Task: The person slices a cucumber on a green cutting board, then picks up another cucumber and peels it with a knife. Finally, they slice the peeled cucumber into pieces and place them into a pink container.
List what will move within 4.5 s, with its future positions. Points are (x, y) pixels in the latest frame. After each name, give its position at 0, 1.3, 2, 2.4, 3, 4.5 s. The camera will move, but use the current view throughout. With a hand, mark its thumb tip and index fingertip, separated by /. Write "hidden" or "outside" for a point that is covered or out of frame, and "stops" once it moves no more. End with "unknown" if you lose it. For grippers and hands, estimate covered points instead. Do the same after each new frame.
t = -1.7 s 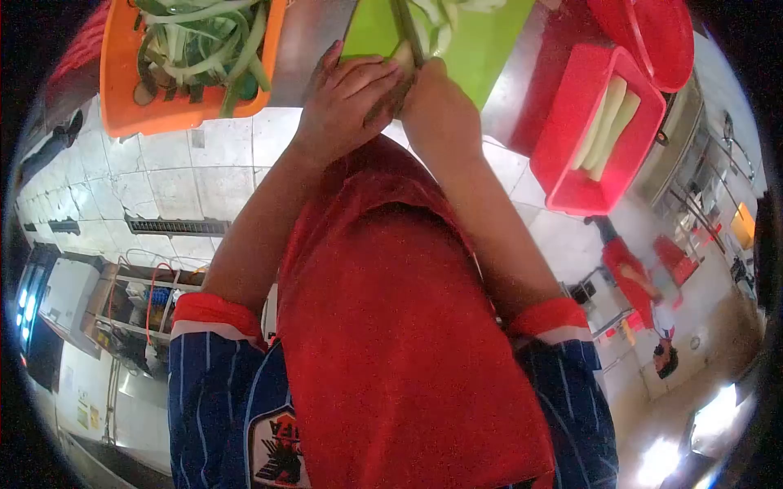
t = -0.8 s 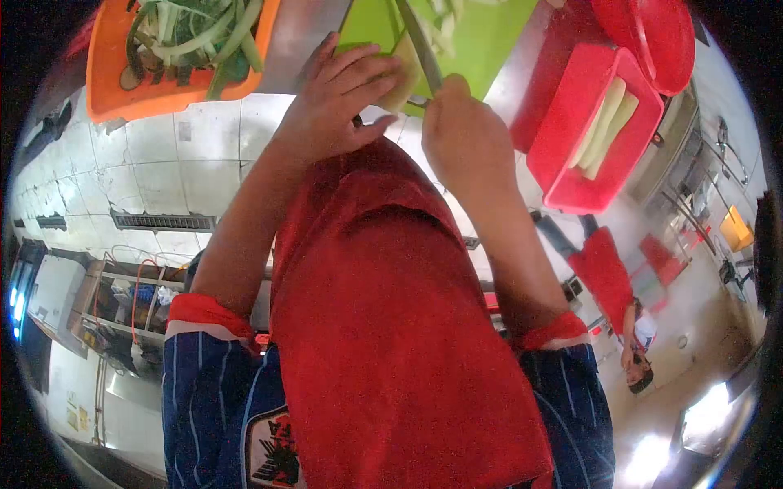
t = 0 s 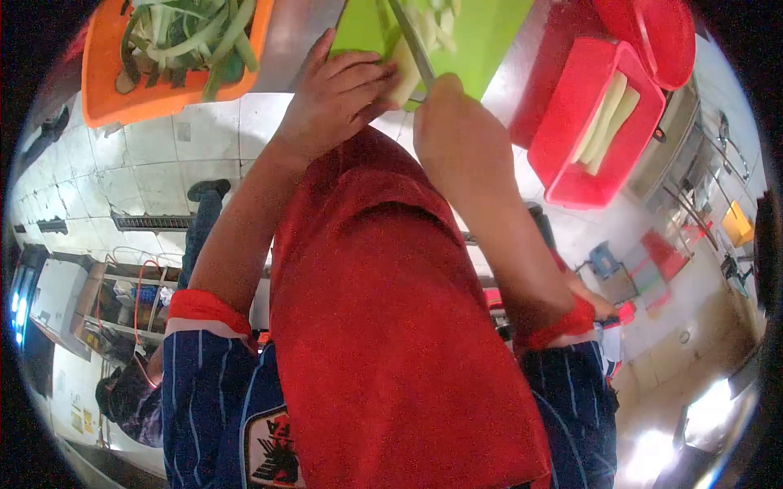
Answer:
green-handled kitchen knife: (416, 49) (468, 67) (450, 111) (445, 106) (434, 94) (512, 174)
pile of cucumber slices: (437, 22) (436, 17) (449, 34) (443, 35) (444, 44) (420, 12)
left hand: (385, 103)/(396, 77) (395, 28)/outside (401, 42)/(422, 16) (407, 42)/(421, 12) (408, 43)/(424, 10) (385, 100)/(413, 69)
right hand: (430, 104)/(446, 104) (477, 122)/(485, 126) (464, 168)/(474, 168) (460, 168)/(470, 168) (448, 153)/(456, 152) (516, 210)/(521, 216)

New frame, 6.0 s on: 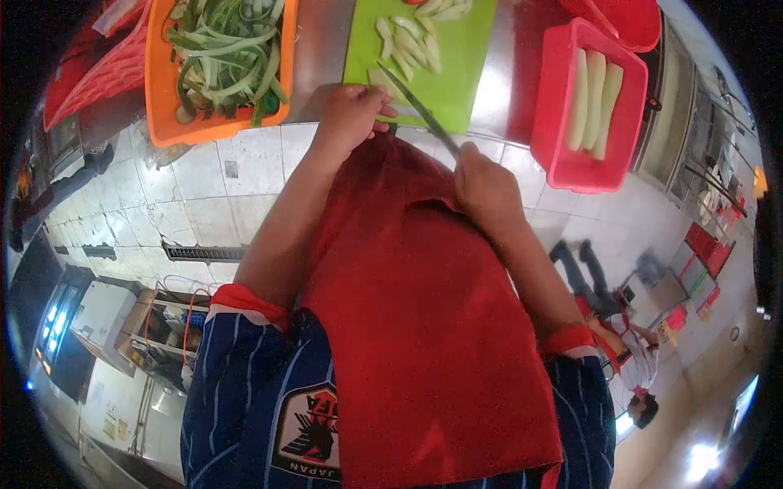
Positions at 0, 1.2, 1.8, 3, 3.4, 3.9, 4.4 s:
green-handled kitchen knife: (427, 116) (418, 103) (434, 93) outside stops
pile of cucumber slices: (410, 44) (410, 44) (410, 44) (423, 25) (420, 23) (412, 28) (403, 35)
left hand: (384, 87)/(388, 102) (386, 88)/(388, 96) (384, 76)/(372, 70) (414, 43)/outside (404, 40)/outside (418, 39)/(418, 6) (405, 35)/(402, 9)
right hand: (462, 164)/(469, 162) (457, 148)/(460, 144) (465, 127)/(475, 130) (417, 41)/outside (405, 33)/outside (411, 33)/(441, 2) (411, 45)/(433, 7)

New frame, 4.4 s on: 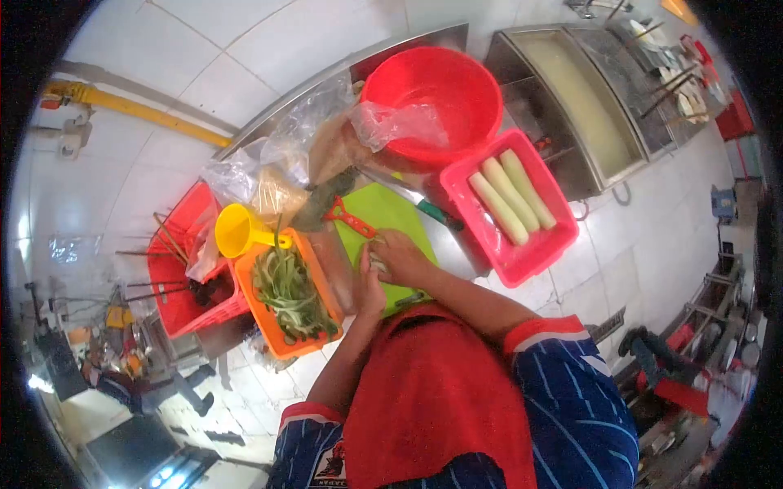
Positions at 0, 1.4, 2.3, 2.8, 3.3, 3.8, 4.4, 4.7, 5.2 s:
red vegetable peeler: (351, 220) (351, 220) (335, 213) (339, 197) (331, 202) stops
pile of cucumber slices: (377, 262) (394, 220) (391, 239) (391, 239) (398, 230) (381, 204) (392, 207) (388, 211) (377, 219)
long peeled cucumber: (498, 208) (490, 207) (502, 205) (518, 210) (519, 209) (519, 209) (521, 212) (518, 206) (339, 287)
left hand: (374, 265)/(368, 245) (411, 219)/(385, 208) (360, 214)/(341, 220) (339, 215)/(335, 214) (411, 236)/(393, 209) (385, 214)/(369, 206) (403, 216)/(386, 195) (397, 220)/(379, 204) (325, 285)/(340, 276)
right hand: (379, 270)/(373, 245) (501, 230)/(500, 208) (502, 217)/(507, 197) (519, 220)/(520, 203) (521, 220)/(523, 201) (519, 223)/(522, 203) (525, 225)/(526, 203) (525, 224)/(523, 197) (391, 269)/(383, 262)

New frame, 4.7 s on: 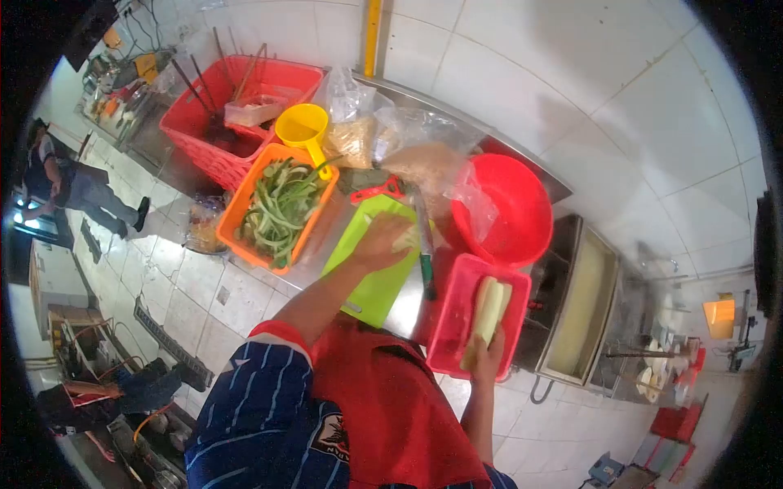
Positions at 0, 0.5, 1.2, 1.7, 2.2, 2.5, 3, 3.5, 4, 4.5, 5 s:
green-handled kitchen knife: (425, 238) (425, 238) (403, 263) (224, 225) (215, 227) (212, 227) (206, 217) (216, 213) (230, 202) (232, 191) (233, 183)
long peeled cucumber: (485, 323) (327, 242) (241, 194) (242, 182) (228, 181) (231, 180) (229, 177) (224, 185) (231, 190) (231, 183) (222, 190)
left hand: (408, 249)/(410, 227) (324, 230)/(335, 237) (235, 174)/(250, 179) (235, 162)/(253, 168) (219, 163)/(239, 167) (225, 162)/(243, 165) (223, 162)/(242, 161) (217, 167)/(241, 169) (218, 168)/(252, 171) (223, 188)/(247, 180) (214, 205)/(238, 193)
right hand: (478, 337)/(492, 321) (378, 271)/(376, 261) (401, 290)/(388, 299) (234, 250)/(252, 248) (229, 250)/(245, 245) (225, 246)/(244, 247) (224, 241)/(240, 237) (227, 238)/(248, 239) (241, 228)/(259, 231) (242, 214)/(259, 220) (248, 211)/(263, 213)

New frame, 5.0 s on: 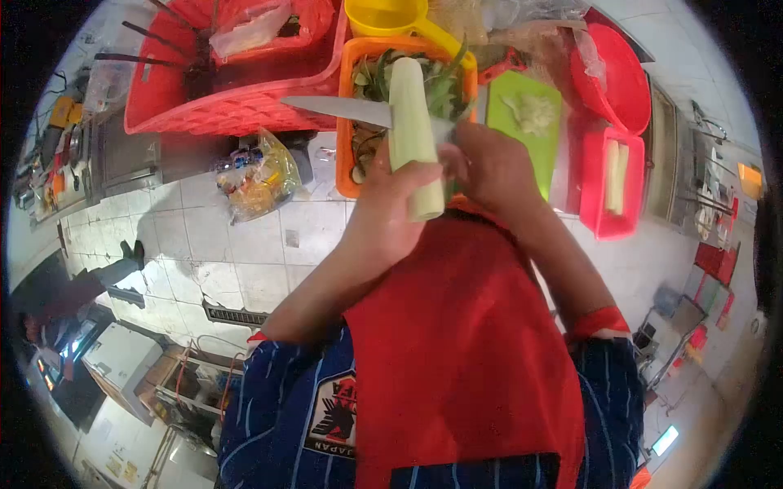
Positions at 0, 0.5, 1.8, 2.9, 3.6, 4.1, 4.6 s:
green-handled kitchen knife: (379, 115) (451, 93) (408, 198) (405, 174) (406, 150) (392, 141) (376, 144)
long peeled cucumber: (415, 137) (381, 166) (364, 103) (367, 112) (392, 136) (389, 139) (403, 149)
left hand: (433, 171)/(439, 131) (379, 214)/(391, 149) (328, 67)/(374, 54) (333, 79)/(375, 56) (355, 107)/(401, 92) (325, 128)/(382, 80) (424, 172)/(411, 108)
right hand: (444, 149)/(466, 144) (491, 130)/(505, 135) (477, 226)/(492, 210) (470, 203)/(488, 191) (465, 182)/(480, 175) (449, 174)/(466, 163) (439, 170)/(460, 160)

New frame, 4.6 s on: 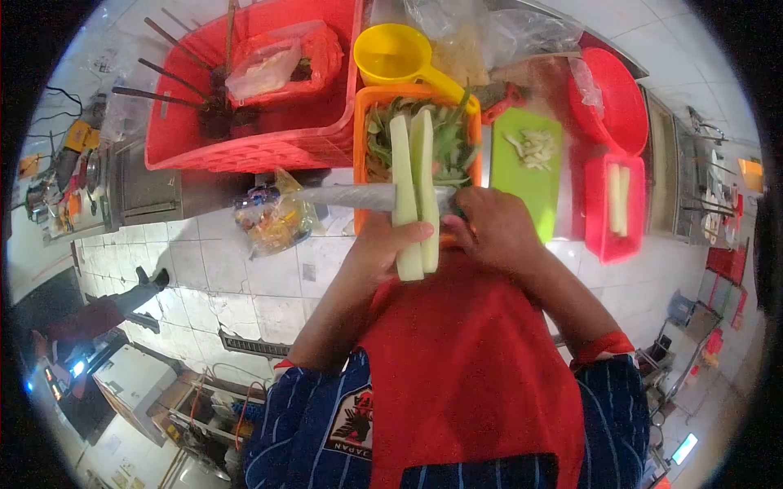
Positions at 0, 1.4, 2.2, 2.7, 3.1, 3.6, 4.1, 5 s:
green-handled kitchen knife: (391, 198) (495, 129) (587, 200) (572, 194) (605, 139) (524, 81) (446, 92) (426, 120)
long peeled cucumber: (415, 193) (373, 194) (544, 198) (528, 198) stops
quarter strip of cucumber: hidden hidden hidden (546, 166) (569, 203) (500, 222) (427, 220) (455, 171)
left hand: (434, 227)/(421, 163) (400, 218)/(379, 179) (544, 212)/(540, 197) (541, 180)/(536, 162) (570, 192)/(573, 188) (499, 221)/(504, 177) (431, 233)/(438, 172) (471, 173)/(457, 130)
right hand: (448, 220)/(467, 209) (522, 168)/(529, 174) (593, 229)/(585, 240) (576, 213)/(564, 221) (610, 188)/(603, 194) (556, 145)/(543, 164) (484, 149)/(477, 173) (476, 156)/(471, 178)

